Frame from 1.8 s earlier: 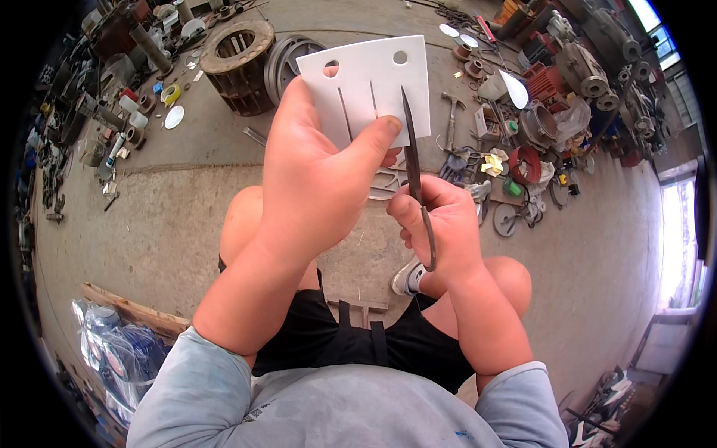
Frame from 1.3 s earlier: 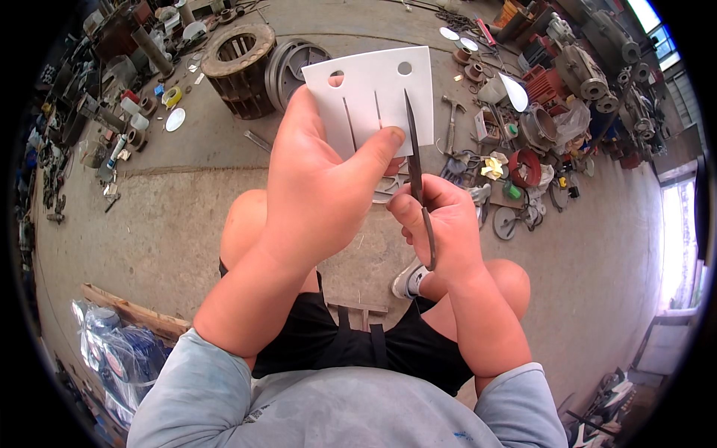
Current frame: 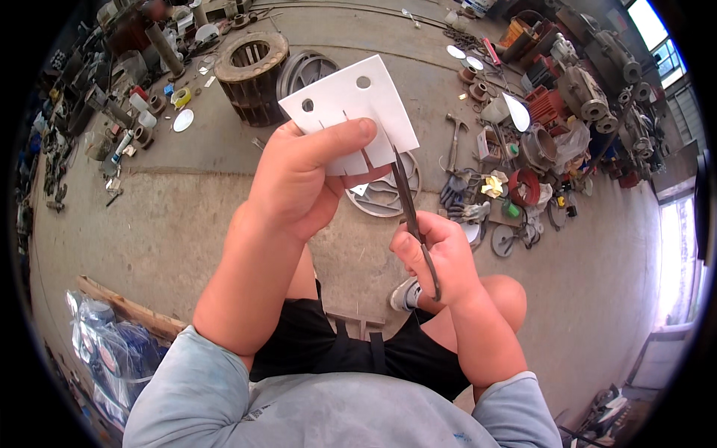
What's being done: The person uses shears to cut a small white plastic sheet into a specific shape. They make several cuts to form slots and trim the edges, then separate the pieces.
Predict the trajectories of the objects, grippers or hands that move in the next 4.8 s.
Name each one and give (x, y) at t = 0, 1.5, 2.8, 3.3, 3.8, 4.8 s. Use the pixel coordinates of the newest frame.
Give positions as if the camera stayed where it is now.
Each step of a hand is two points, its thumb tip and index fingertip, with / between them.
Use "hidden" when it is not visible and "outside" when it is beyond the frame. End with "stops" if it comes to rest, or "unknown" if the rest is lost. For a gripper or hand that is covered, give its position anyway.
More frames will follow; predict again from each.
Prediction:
white slotted plastic sheet with two holes: (351, 119) (346, 126) (346, 127) (352, 134) (360, 141) (355, 134)
left hand: (361, 122)/(370, 105) (361, 125)/(369, 106) (361, 130)/(373, 107) (367, 139)/(378, 115) (376, 147)/(389, 125) (377, 143)/(382, 122)
right hand: (388, 237)/(415, 255) (390, 240)/(416, 258) (388, 237)/(416, 257) (390, 234)/(418, 260) (393, 232)/(408, 252) (392, 223)/(408, 240)

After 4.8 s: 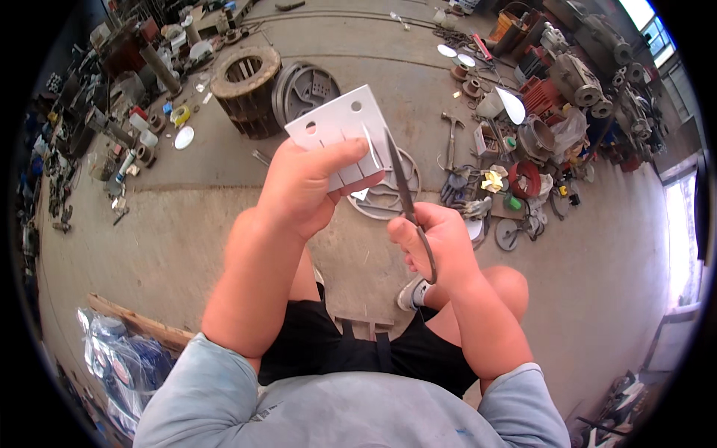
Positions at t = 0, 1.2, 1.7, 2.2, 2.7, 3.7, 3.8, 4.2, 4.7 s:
white slotted plastic sheet with two holes: (342, 139) (391, 177) (407, 196) (378, 201) (387, 205) (386, 208) (385, 206) (380, 242) (383, 258)
dark metal shears: (408, 205) (421, 180) (561, 156) (441, 240) (442, 240) (438, 239) (438, 239) (450, 245) (429, 256)
left hand: (362, 145)/(366, 125) (417, 198)/(398, 167) (414, 220)/(404, 188) (397, 222)/(387, 190) (405, 227)/(396, 195) (405, 228)/(398, 198) (406, 227)/(399, 198) (368, 260)/(370, 232) (365, 274)/(371, 242)
right hand: (383, 220)/(402, 236) (427, 196)/(436, 181) (524, 165)/(524, 163) (415, 262)/(434, 255) (416, 257)/(437, 257) (413, 257)/(436, 259) (413, 257)/(437, 259) (432, 268)/(456, 255) (424, 284)/(452, 262)

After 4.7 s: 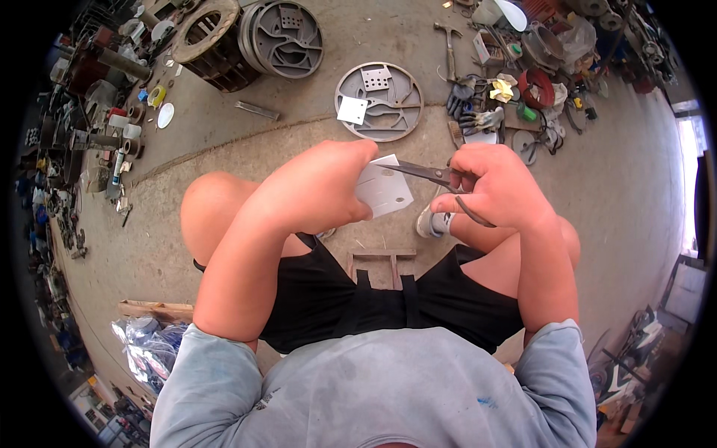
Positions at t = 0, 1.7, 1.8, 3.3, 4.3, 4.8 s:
white slotted plastic sheet with two holes: (382, 187) (346, 77) (341, 73) (296, 73) (280, 61) (282, 55)
dark metal shears: (439, 177) (463, 120) (456, 125) (427, 141) (411, 153) (396, 163)
left hand: (364, 210)/(365, 170) (281, 55)/(337, 44) (270, 52)/(330, 36) (250, 74)/(291, 45) (232, 67)/(279, 34) (235, 62)/(286, 28)
right hand: (437, 213)/(468, 183) (437, 138)/(446, 149) (429, 146)/(441, 160) (395, 172)/(436, 176) (382, 181)/(427, 177) (373, 193)/(415, 188)

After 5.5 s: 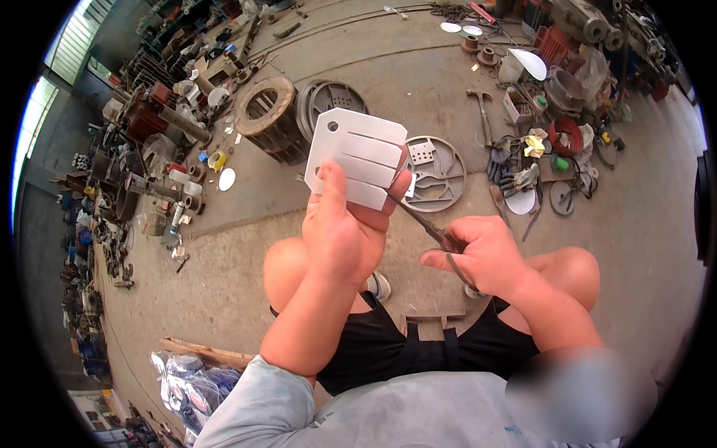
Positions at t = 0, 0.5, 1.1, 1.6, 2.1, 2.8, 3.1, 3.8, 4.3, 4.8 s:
white slotted plastic sheet with two holes: (355, 158) (378, 168) (394, 184) (374, 173) (374, 175) (363, 177) (365, 177) (405, 184) (432, 189) (436, 199)
dark metal shears: (437, 234) (434, 251) (432, 255) (444, 247) (448, 242) (451, 236) (452, 236) (490, 189) (490, 229) (489, 232)
left hand: (322, 161)/(356, 134) (352, 156)/(386, 147) (376, 165)/(404, 166) (352, 157)/(379, 148) (352, 158)/(380, 152) (339, 160)/(367, 151) (343, 160)/(370, 151) (380, 186)/(378, 184) (428, 164)/(439, 175) (440, 178)/(447, 189)
right hand: (420, 264)/(456, 253) (423, 275)/(463, 276) (421, 280)/(455, 281) (434, 266)/(458, 275) (436, 259)/(458, 270) (441, 251)/(464, 267) (441, 254)/(464, 268) (477, 199)/(500, 220) (487, 248)/(515, 254) (483, 250)/(515, 253)

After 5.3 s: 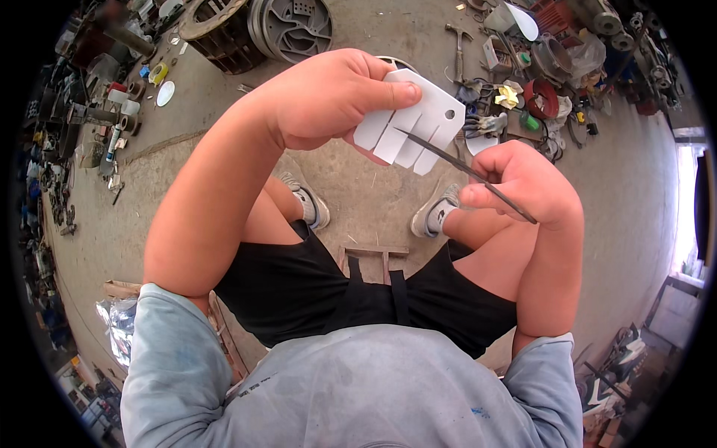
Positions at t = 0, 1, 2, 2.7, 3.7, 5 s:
white slotted plastic sheet with two holes: (410, 120) (415, 118) (411, 85) (400, 11) (399, 55) (374, 38)
dark metal shears: (465, 169) (465, 166) (517, 110) (427, 133) (424, 149) (425, 151)
left hand: (426, 88)/(427, 110) (423, 89)/(429, 108) (409, 50)/(422, 71) outside (366, 21)/(398, 34) (348, 2)/(378, 16)
right hand: (460, 193)/(495, 202) (460, 190)/(492, 199) (497, 135)/(492, 145) (402, 156)/(430, 173) (410, 169)/(432, 200) (408, 169)/(427, 194)

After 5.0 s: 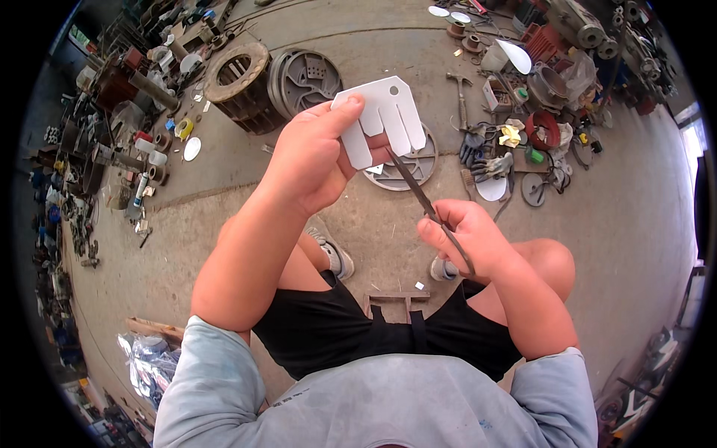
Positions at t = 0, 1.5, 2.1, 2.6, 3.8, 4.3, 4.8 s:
white slotted plastic sheet with two holes: (379, 120) (447, 66) (404, 135) (393, 135) stops
dark metal shears: (428, 207) (520, 55) (423, 126) (409, 125) stops
left hand: (355, 93)/(380, 99) (443, 41)/(437, 45) (386, 146)/(383, 119) (384, 147)/(383, 128) stops
right hand: (414, 223)/(433, 242) (482, 76)/(485, 65) (411, 132)/(415, 131) (402, 136)/(407, 134) (405, 136)/(413, 135) stops

